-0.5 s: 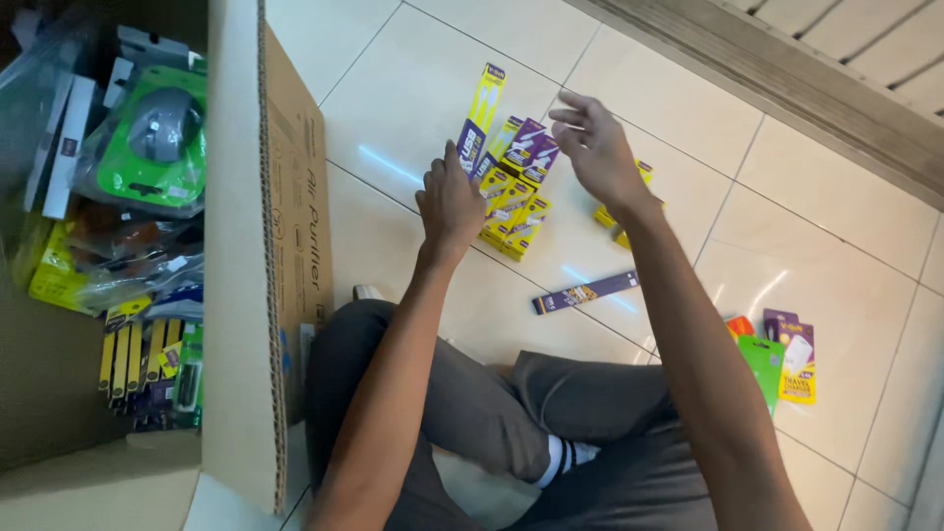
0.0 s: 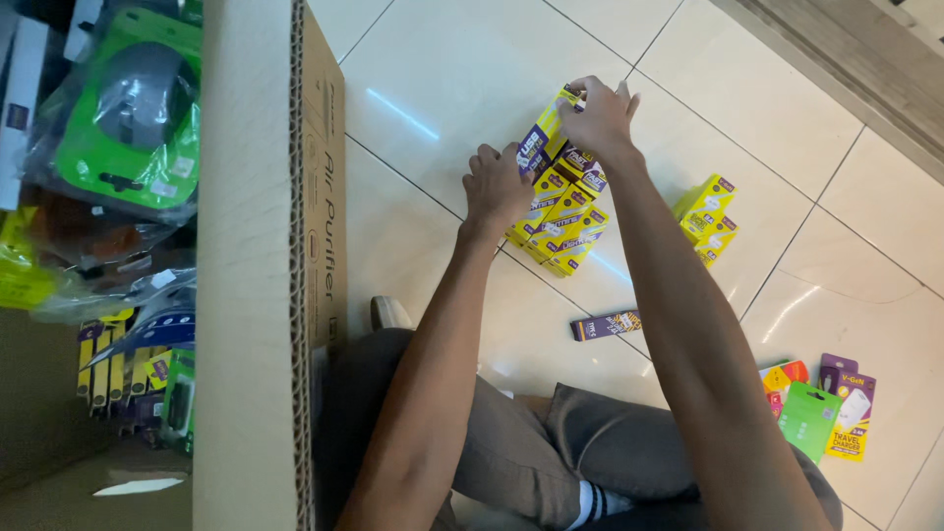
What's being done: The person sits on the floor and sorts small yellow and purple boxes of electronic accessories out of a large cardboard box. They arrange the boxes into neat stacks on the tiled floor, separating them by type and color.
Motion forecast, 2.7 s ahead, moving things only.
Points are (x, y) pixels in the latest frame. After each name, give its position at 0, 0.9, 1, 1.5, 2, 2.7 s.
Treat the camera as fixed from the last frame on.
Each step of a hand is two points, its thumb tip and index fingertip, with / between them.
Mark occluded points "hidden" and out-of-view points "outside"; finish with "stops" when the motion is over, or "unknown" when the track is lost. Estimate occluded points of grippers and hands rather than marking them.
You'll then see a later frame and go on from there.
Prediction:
long yellow and purple USB box: (541, 137) (543, 159) stops
long slim purple box: (625, 320) (625, 320) (625, 320) (625, 320) (665, 315) (755, 316)
left hand: (538, 174)/(523, 155) (538, 185)/(535, 189) (536, 186)/(534, 185) (599, 212)/(607, 179) (628, 351)/(624, 326) (722, 403)/(715, 356)
right hand: (554, 99)/(564, 88) (544, 114)/(563, 99) (544, 113)/(563, 98) (637, 170)/(643, 144) (713, 299)/(724, 284) (796, 286)/(799, 256)

